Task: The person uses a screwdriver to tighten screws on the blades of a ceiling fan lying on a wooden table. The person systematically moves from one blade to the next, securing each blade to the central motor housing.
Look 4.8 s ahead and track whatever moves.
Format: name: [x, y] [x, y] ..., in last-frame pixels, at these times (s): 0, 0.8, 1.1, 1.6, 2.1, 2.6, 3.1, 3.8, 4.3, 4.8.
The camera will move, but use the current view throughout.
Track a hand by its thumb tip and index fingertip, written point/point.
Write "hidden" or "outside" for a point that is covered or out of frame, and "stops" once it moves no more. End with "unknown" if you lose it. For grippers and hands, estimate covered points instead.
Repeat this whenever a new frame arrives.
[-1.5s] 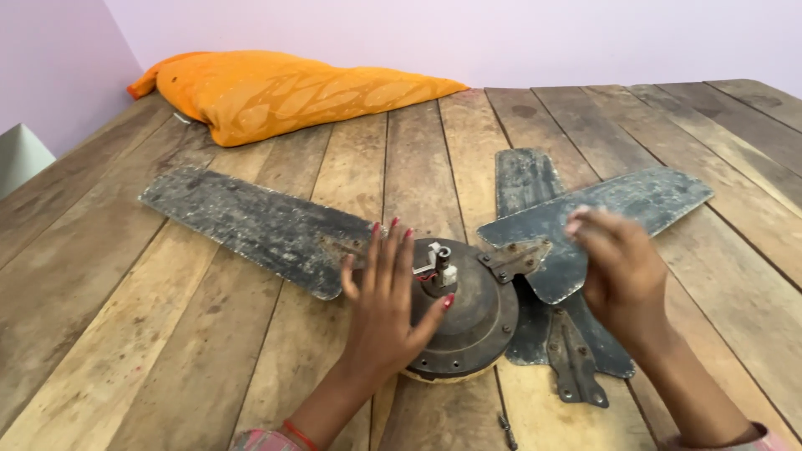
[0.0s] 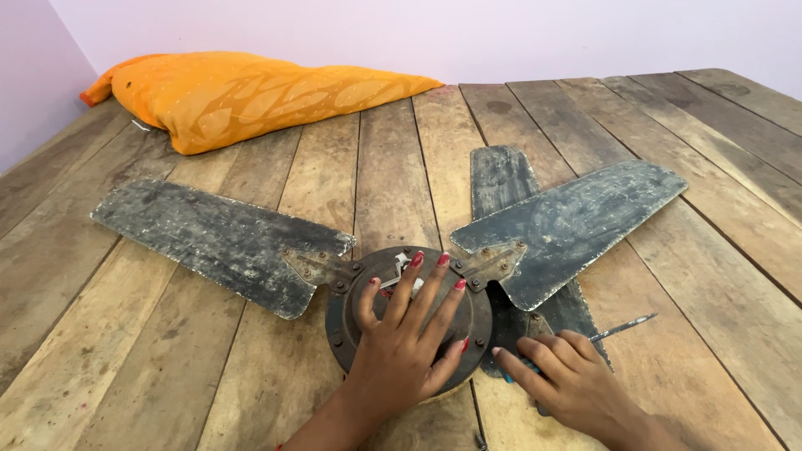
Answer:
teal-handled screwdriver: [591, 338] [532, 213] [515, 219] [509, 221] [510, 220] [513, 219] [493, 221] stops
left hand: [461, 343]/[457, 286] [464, 343]/[461, 298] [489, 355]/[465, 287] [484, 357]/[468, 301] stops
right hand: [525, 379]/[500, 350] [557, 198]/[558, 163] [533, 193]/[532, 155] [522, 196]/[522, 161] [523, 190]/[529, 158] [526, 191]/[535, 161] [497, 200]/[510, 147] [486, 214]/[506, 156] [483, 212]/[517, 160] [473, 214]/[515, 166]

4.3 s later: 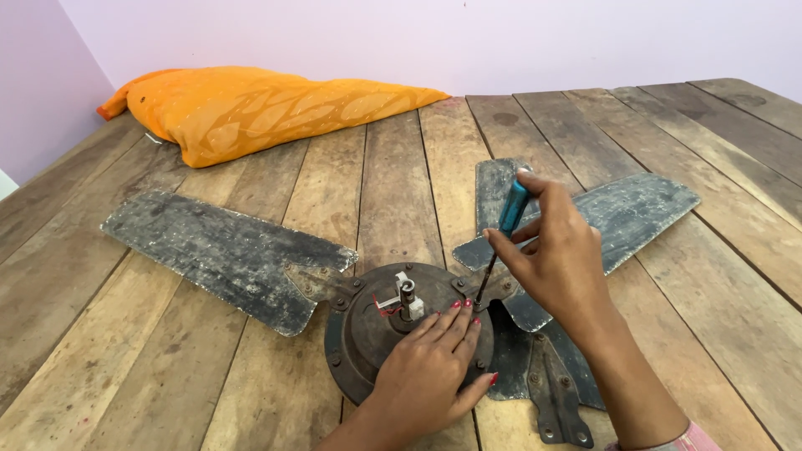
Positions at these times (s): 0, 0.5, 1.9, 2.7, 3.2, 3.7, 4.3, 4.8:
right hand: [491, 232]/[526, 180] [480, 234]/[524, 186] [502, 220]/[518, 193] [486, 219]/[515, 186] [485, 222]/[523, 191] [509, 211]/[517, 189] [500, 216]/[526, 205] [496, 213]/[525, 201]

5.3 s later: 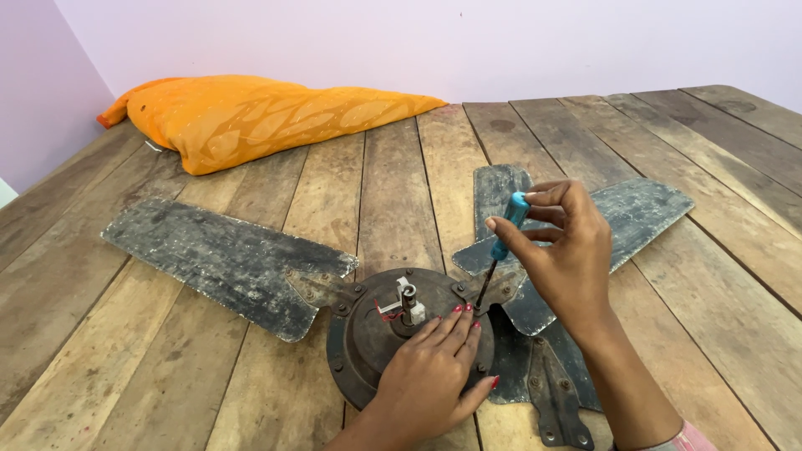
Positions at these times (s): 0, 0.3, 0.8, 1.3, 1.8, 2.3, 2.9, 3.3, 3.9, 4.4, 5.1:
teal-handled screwdriver: [499, 253] [498, 252] [494, 248] [494, 247] [485, 244] [494, 243] [495, 244] stops
left hand: [489, 384]/[469, 327] [489, 384]/[470, 327] [493, 374]/[486, 313] [489, 363]/[450, 285] stops
right hand: [493, 219]/[530, 204] [489, 217]/[526, 199] [485, 212]/[520, 196] [484, 210]/[525, 198] [489, 211]/[503, 199] [490, 217]/[500, 178] [484, 216]/[502, 191] [499, 200]/[496, 181] [495, 214]/[501, 194] [493, 217]/[510, 195] [482, 221]/[502, 199]

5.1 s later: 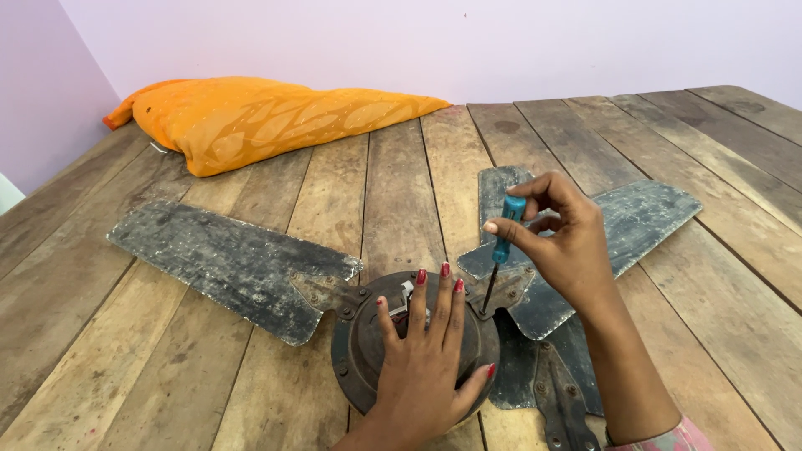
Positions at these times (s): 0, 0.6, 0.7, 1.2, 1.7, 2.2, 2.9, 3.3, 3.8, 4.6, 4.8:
teal-handled screwdriver: [500, 256] [493, 254] [493, 253] [495, 252] [493, 254] [497, 251] [496, 252] [487, 256] stops
right hand: [488, 226]/[508, 204] [495, 220]/[496, 193] [498, 219]/[499, 192] [497, 224]/[503, 200] [494, 226]/[508, 206] [491, 219]/[523, 197] [502, 228]/[488, 192] [486, 234]/[473, 202] [481, 239]/[471, 206] [478, 237]/[470, 204] [475, 234]/[475, 199]

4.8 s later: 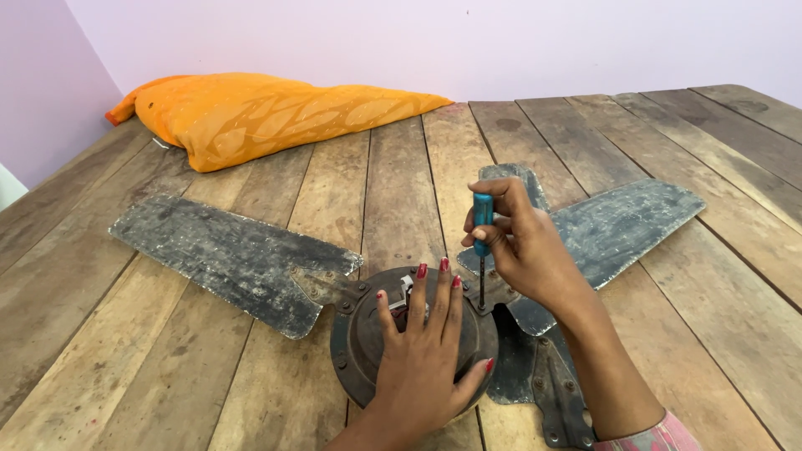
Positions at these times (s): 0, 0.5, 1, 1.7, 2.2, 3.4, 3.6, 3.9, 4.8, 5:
teal-handled screwdriver: [482, 251] [484, 249] [492, 242] [495, 242] [499, 240] [489, 246] [488, 248] [487, 248] [493, 241] [497, 238]
left hand: [488, 363]/[451, 287] [487, 363]/[450, 287] [488, 362]/[462, 295] stops
right hand: [473, 229]/[473, 194] [477, 224]/[479, 187] [496, 226]/[490, 175] [498, 223]/[495, 176] [503, 221]/[502, 174] [486, 232]/[484, 185] [481, 235]/[479, 186] [480, 234]/[478, 185] [479, 226]/[499, 176] [479, 225]/[513, 175]

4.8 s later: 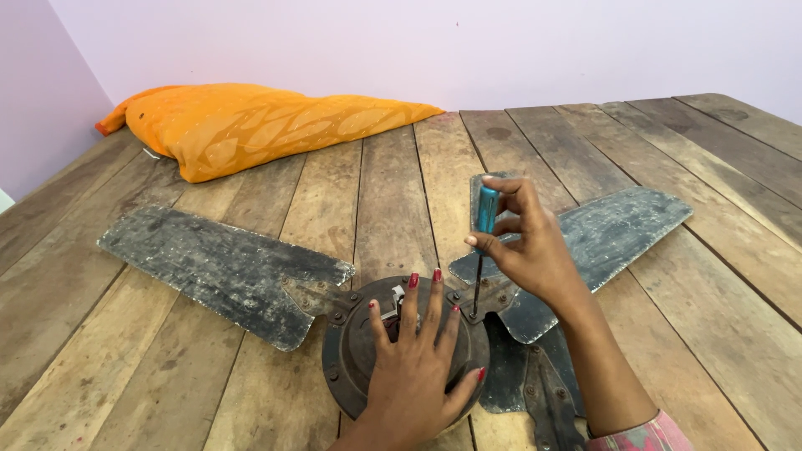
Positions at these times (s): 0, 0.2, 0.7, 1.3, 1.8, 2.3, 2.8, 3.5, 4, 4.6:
right hand: [468, 236]/[488, 187] [469, 235]/[501, 185] [465, 236]/[500, 183] [481, 236]/[485, 180] [483, 237]/[488, 178] [484, 235]/[492, 178] [482, 238]/[484, 182] [478, 247]/[483, 197] [485, 243]/[491, 199] [489, 239]/[503, 190]

